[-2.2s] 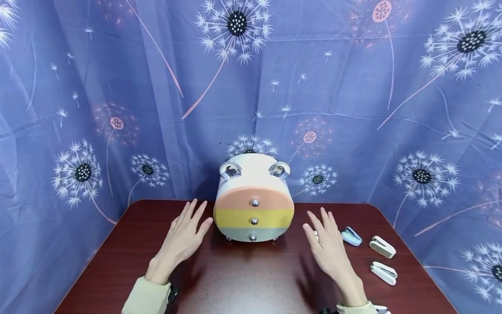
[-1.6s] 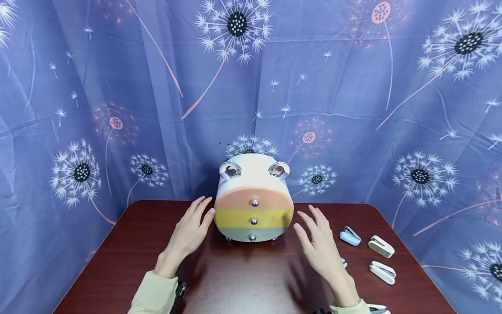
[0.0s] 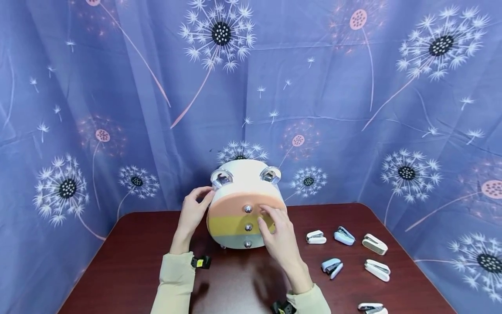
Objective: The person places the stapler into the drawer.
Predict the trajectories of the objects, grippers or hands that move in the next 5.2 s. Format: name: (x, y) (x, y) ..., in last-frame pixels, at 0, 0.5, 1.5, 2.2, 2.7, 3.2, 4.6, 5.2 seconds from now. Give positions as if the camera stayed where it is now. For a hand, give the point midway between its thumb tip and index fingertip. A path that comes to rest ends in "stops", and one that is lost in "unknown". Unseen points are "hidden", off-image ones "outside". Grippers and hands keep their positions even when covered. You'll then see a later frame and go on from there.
peach-pink drawer with silver knob: (246, 205) (246, 205) (247, 208) (250, 216) (251, 222) (251, 225) stops
right hand: (262, 212) (252, 209) (248, 215) (251, 229) (254, 239) (253, 246) (261, 253) (319, 255)

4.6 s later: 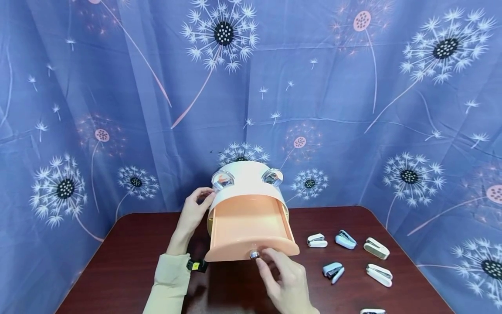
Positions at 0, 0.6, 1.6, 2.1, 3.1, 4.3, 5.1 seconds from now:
white mini stapler: (373, 311) (373, 311) hidden hidden (339, 269) (249, 214) (237, 223)
right hand: (263, 257) (321, 260) (363, 307) (369, 313) (337, 271) (250, 220) (235, 224)

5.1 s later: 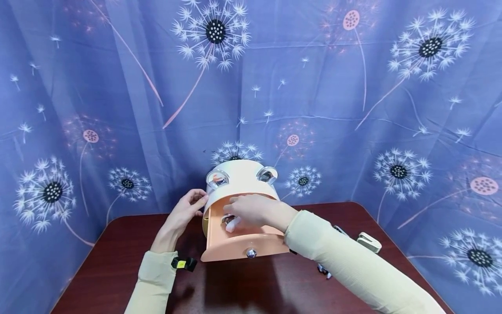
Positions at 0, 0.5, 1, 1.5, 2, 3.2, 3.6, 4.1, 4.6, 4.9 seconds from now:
blue mini stapler: (324, 270) (324, 270) (324, 270) (324, 270) (324, 270) (325, 266) (325, 264) (328, 253) (332, 236) (318, 221)
right hand: (231, 223) (245, 215) (298, 210) (326, 237) (328, 249) (328, 269) (328, 267) (330, 256) (333, 239) (319, 226)

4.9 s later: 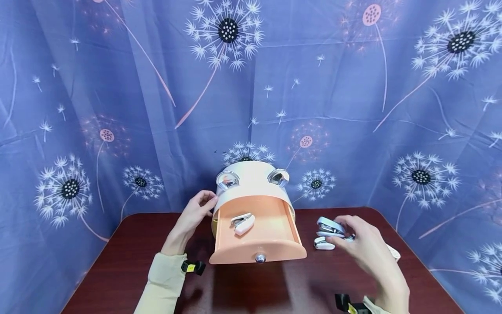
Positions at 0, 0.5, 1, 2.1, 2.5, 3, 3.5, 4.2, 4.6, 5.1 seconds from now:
blue mini stapler: (332, 229) (297, 216) (267, 224) (259, 228) stops
right hand: (333, 232) (298, 220) (271, 228) (262, 226) (278, 217) (318, 215) (359, 232) (391, 270) (391, 282) (391, 281)

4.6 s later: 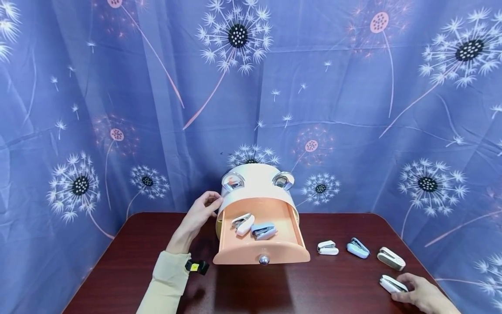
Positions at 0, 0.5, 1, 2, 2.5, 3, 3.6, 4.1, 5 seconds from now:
white mini stapler: (394, 285) (394, 284) (389, 276) (325, 226) (286, 216) (281, 217) (278, 220) (275, 215) (275, 215)
right hand: (396, 289) (396, 288) (391, 278) (325, 228) (287, 216) (281, 218) (280, 222) (291, 216) (269, 264)

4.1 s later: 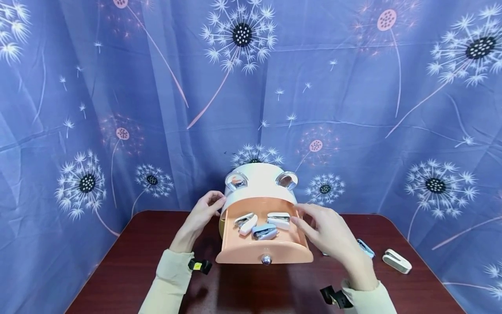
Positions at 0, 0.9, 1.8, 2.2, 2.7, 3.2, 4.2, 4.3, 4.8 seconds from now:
peach-pink drawer with silver knob: (264, 234) (264, 234) (264, 229) (262, 221) (261, 213) stops
yellow drawer with silver knob: (221, 227) (221, 227) (221, 227) (221, 227) (221, 227) (221, 227) (260, 231) stops
right hand: (295, 216) (271, 264) (270, 247) (264, 230) (264, 217) (264, 215) (263, 238) stops

